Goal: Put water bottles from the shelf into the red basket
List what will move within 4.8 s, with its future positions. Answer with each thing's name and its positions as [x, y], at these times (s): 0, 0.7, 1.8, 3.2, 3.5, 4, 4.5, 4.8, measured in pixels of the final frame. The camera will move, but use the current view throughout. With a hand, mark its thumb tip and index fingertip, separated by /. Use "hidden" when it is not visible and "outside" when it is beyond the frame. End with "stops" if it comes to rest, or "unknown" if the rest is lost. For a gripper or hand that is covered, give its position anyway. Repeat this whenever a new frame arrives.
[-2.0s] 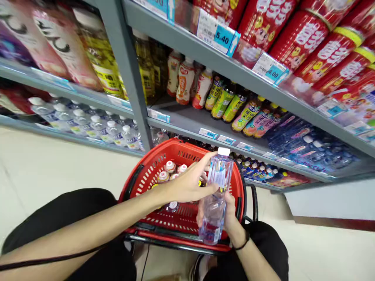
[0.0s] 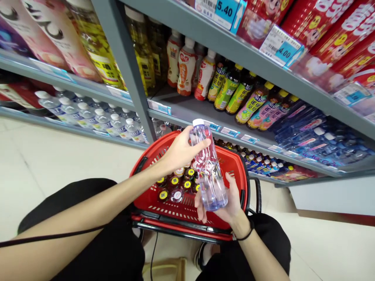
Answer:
clear water bottle with white cap: [209, 167] [203, 164] [206, 157] [208, 199] [207, 197] [192, 199] stops
left hand: [211, 142]/[204, 134] [201, 128]/[198, 135] [186, 113]/[199, 120] [189, 207]/[198, 198] [185, 202]/[198, 196] [189, 196]/[195, 192] unknown
right hand: [223, 171]/[198, 184] [207, 191]/[208, 176] [221, 180]/[224, 167] [227, 192]/[227, 191] [224, 192]/[225, 191] [226, 191]/[227, 189] [322, 133]/[326, 131] [305, 131]/[317, 132]

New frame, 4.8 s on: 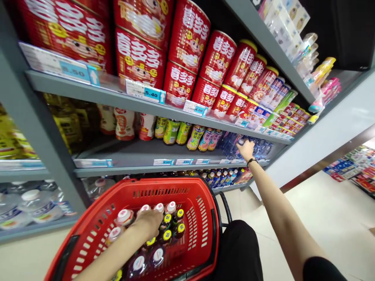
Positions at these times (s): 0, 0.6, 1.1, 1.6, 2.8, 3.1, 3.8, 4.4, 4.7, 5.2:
clear water bottle with white cap: [237, 147] [232, 150] [181, 214] [173, 206] [165, 195] [168, 196] [172, 190] [181, 225] [182, 235] [178, 247]
left hand: [153, 232]/[157, 228] [163, 234]/[165, 230] [183, 194]/[183, 195] [179, 189]/[176, 186] [160, 175]/[159, 170] [153, 174]/[155, 171] [166, 183]/[162, 163] [190, 230]/[190, 194] [191, 236]/[192, 217] [157, 227]/[153, 223]
right hand: [236, 144]/[243, 142] [234, 151]/[241, 145] [181, 201]/[183, 186] [178, 209]/[177, 202] [179, 211]/[178, 200] [179, 215]/[188, 194] [190, 198]/[178, 209] [182, 217]/[196, 213] [186, 229]/[194, 229] [182, 245]/[186, 233]

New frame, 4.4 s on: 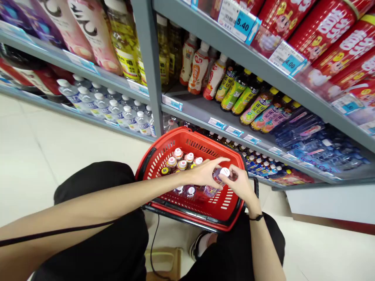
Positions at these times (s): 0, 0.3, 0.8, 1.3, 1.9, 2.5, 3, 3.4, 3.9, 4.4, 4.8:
clear water bottle with white cap: [216, 181] [213, 188] [205, 195] [202, 195] [199, 193] [198, 197] stops
clear water bottle with white cap: hidden hidden hidden hidden hidden [316, 148] [316, 148] [318, 143] [330, 143] [214, 174] [216, 163]
left hand: [222, 190]/[231, 161] [220, 194]/[224, 181] [198, 171]/[195, 167] [198, 172]/[194, 165] [197, 166]/[190, 166] [194, 166]/[188, 166] [194, 168]/[190, 168] [195, 172]/[191, 172] [203, 165]/[201, 166] [225, 167]/[218, 164] [229, 154]/[220, 151]
right hand: [219, 175]/[231, 179] [217, 187]/[222, 191] [208, 195]/[213, 190] [199, 199]/[202, 195] [198, 195]/[198, 195] [285, 154]/[281, 152] [308, 142]/[321, 140] [308, 143]/[325, 141] [312, 141]/[326, 141] [203, 177]/[218, 151] [201, 185]/[204, 174]

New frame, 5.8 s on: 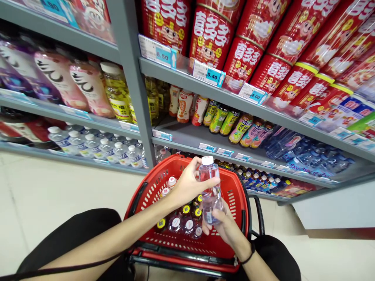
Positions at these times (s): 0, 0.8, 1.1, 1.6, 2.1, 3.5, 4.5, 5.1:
clear water bottle with white cap: [210, 191] [217, 201] [216, 192] [213, 189] [212, 192] [208, 181] [216, 175] [213, 180]
left hand: [218, 180]/[208, 167] [226, 201]/[215, 177] [221, 184]/[213, 168] [219, 181]/[211, 174] [219, 186]/[215, 177] [202, 157]/[204, 161] [211, 168]/[212, 151] [215, 171]/[216, 160]
right hand: [214, 211]/[206, 202] [229, 199]/[207, 231] [229, 199]/[213, 204] [209, 205]/[219, 190] [212, 205]/[224, 191] [217, 203]/[228, 186] [223, 200]/[219, 192] [227, 197]/[203, 210]

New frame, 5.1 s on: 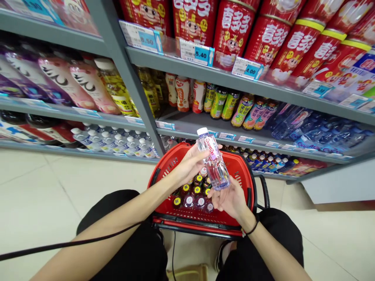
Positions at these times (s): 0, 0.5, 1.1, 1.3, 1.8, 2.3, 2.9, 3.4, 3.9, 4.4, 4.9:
clear water bottle with white cap: [213, 160] [221, 191] [223, 199] [226, 202] [217, 203] stops
small water bottle with blue cap: hidden hidden hidden hidden hidden hidden [304, 140] [298, 139] [318, 135] [221, 173] [210, 159]
left hand: [212, 152]/[215, 142] [228, 197]/[229, 184] [220, 205]/[222, 198] [206, 194]/[201, 191] [203, 193]/[197, 191] [200, 188]/[198, 190] [200, 185]/[197, 186] [197, 183]/[197, 185] [208, 166]/[210, 166] [218, 166]/[219, 152] [216, 155]/[213, 144]
right hand: [228, 175]/[207, 187] [227, 176]/[230, 179] [230, 201]/[232, 197] [228, 205]/[229, 198] [216, 207]/[216, 200] [215, 202]/[217, 199] [306, 139]/[311, 139] [300, 135]/[310, 137] [325, 134]/[322, 131] [229, 158]/[212, 168] [218, 167]/[204, 173]

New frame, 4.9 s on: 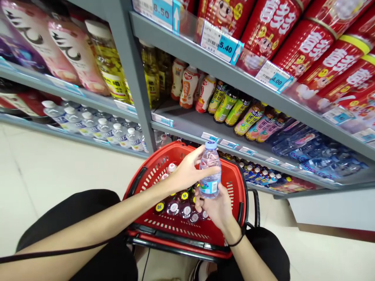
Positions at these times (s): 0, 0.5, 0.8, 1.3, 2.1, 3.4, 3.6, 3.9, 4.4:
small water bottle with blue cap: [210, 171] [218, 177] [217, 178] [217, 173] [212, 168] [201, 176] [204, 174] [207, 175] [200, 176]
left hand: [220, 170]/[217, 153] [222, 191]/[225, 154] [222, 191]/[224, 154] [222, 177]/[220, 154] [218, 160]/[214, 155] [206, 154]/[205, 154] [203, 149]/[204, 151] [203, 150]/[204, 152] [199, 152]/[198, 151]
right hand: [218, 181]/[200, 186] [228, 182]/[205, 198] [229, 184]/[204, 200] [229, 182]/[203, 195] [228, 182]/[203, 194] [214, 187]/[196, 196] [208, 193]/[213, 179] [210, 195]/[225, 182] [216, 184]/[202, 185]

